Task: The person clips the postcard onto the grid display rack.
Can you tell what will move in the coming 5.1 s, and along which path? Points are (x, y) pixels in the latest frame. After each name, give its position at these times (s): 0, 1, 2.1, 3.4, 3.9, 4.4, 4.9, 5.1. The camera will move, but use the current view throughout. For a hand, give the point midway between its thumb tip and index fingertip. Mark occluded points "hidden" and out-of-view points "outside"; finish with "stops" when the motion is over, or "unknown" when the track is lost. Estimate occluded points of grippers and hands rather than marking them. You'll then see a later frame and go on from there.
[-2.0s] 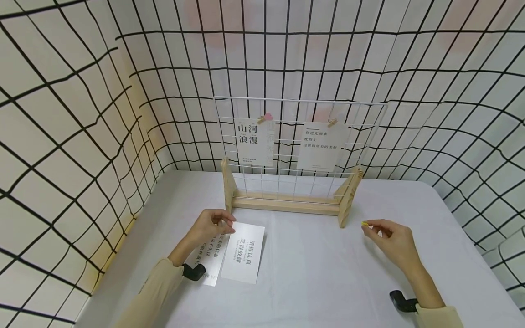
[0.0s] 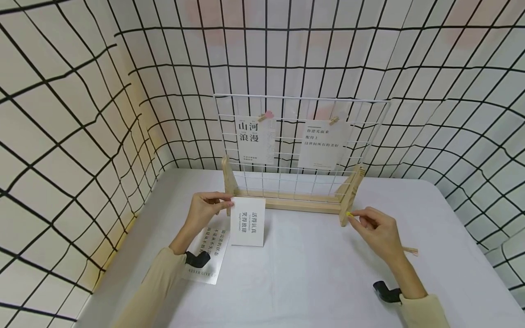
white postcard with two lines of Chinese text: (248, 221) (253, 190) (254, 186) (254, 181) (253, 180) (251, 186) stops
wooden clip with yellow decoration: (349, 215) (327, 215) (275, 170) (265, 164) stops
left hand: (236, 200) (243, 172) (247, 167) (244, 164) (244, 164) (236, 174) (226, 186) (230, 191)
right hand: (354, 220) (333, 216) (280, 171) (270, 162) stops

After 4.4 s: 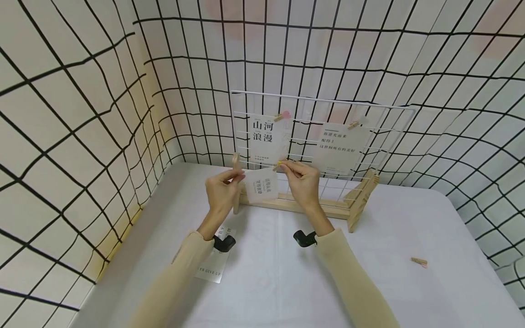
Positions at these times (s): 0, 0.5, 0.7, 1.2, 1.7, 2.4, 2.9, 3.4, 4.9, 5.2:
white postcard with two lines of Chinese text: (262, 186) (260, 185) (263, 186) (267, 180) (268, 179) (270, 178) stops
left hand: (247, 173) (236, 185) (240, 190) (247, 189) (249, 188) (251, 188) (251, 188) (252, 187) (238, 201) (227, 208)
right hand: (283, 164) (286, 165) (287, 164) (286, 163) (282, 162) (283, 163) (283, 163) (284, 163) (331, 206) (360, 222)

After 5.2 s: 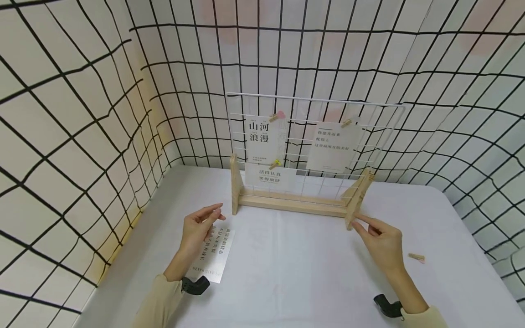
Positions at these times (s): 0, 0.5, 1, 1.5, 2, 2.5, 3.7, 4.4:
white "Never Give Up" postcard: (212, 254) (212, 254) (212, 254) (212, 254) (214, 253) (213, 252) (220, 244) (237, 235)
wooden clip with pink decoration: (417, 257) (417, 257) (417, 257) (417, 257) (416, 256) (416, 257) (402, 244) (390, 235)
left hand: (225, 208) (213, 221) (212, 229) (214, 231) (212, 231) (211, 231) (209, 220) (217, 219)
right hand: (356, 219) (399, 239) (421, 250) (424, 255) (421, 256) (420, 258) (408, 247) (397, 237)

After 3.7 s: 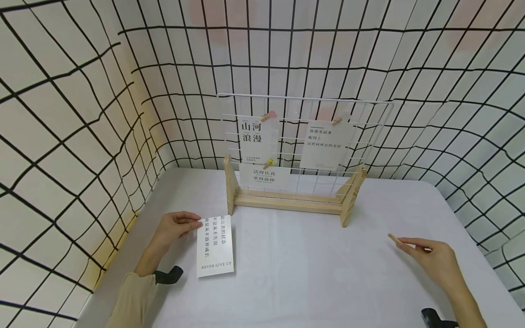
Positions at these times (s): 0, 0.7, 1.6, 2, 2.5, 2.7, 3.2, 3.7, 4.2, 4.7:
white "Never Give Up" postcard: (215, 245) (232, 236) (270, 224) (289, 230) (299, 228) stops
wooden clip with pink decoration: (395, 239) (383, 231) (343, 219) (322, 216) (315, 215) (315, 215) (317, 211) (325, 207) stops
left hand: (205, 221) (212, 220) (244, 214) (263, 218) (271, 215) stops
right hand: (402, 242) (391, 233) (349, 223) (328, 220) (322, 219) (322, 217) (324, 214) (330, 210) stops

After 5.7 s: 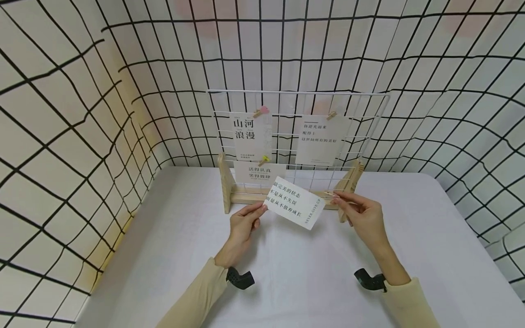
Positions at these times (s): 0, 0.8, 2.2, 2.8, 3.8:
white "Never Give Up" postcard: (294, 202) (307, 186) (314, 181) stops
wooden clip with pink decoration: (330, 194) (337, 191) (325, 170) (320, 167) (320, 167)
left hand: (269, 204) (284, 199) (293, 192) (292, 190) (293, 187)
right hand: (339, 197) (346, 192) (334, 171) (329, 167) (329, 166)

